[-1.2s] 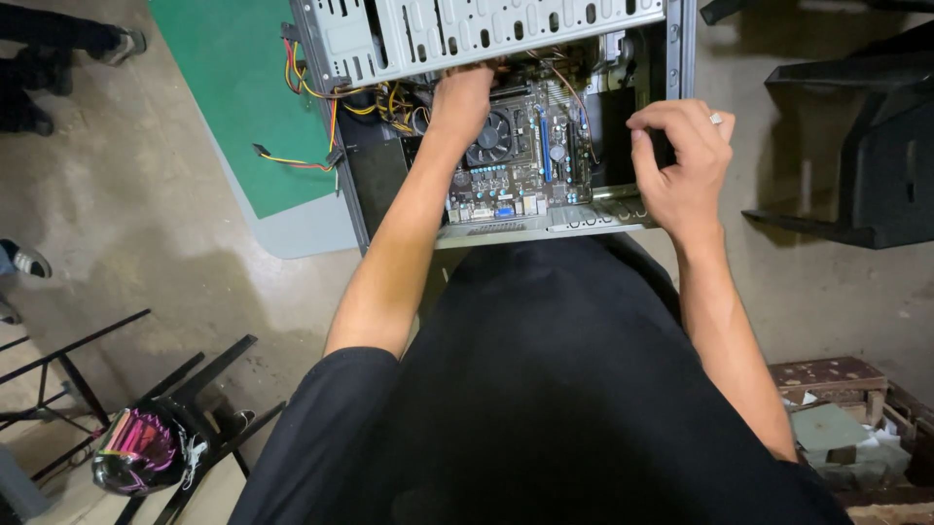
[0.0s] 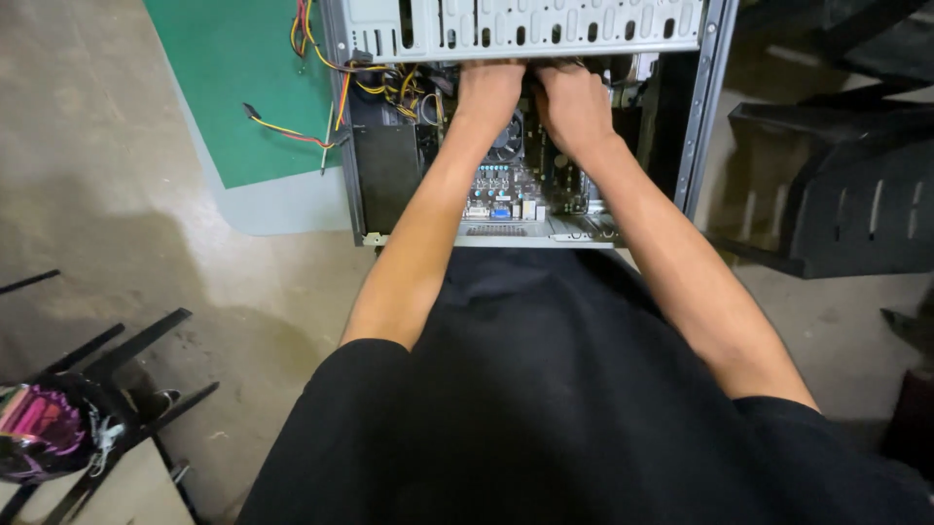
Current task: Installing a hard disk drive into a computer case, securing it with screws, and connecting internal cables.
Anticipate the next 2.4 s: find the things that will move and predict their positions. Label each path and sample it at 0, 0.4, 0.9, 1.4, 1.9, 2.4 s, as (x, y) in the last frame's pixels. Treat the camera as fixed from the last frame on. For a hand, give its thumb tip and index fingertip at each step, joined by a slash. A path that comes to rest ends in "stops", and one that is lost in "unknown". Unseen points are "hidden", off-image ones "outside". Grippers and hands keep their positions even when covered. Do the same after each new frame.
left hand: (500, 86)/(513, 74) (492, 93)/(506, 78) (484, 88)/(502, 69) (488, 87)/(497, 86) (506, 70)/(507, 92) (507, 90)/(508, 83)
right hand: (541, 84)/(544, 85) (538, 71)/(536, 70) (557, 86)/(544, 58) (555, 74)/(558, 46) (559, 78)/(557, 64) (565, 77)/(553, 60)

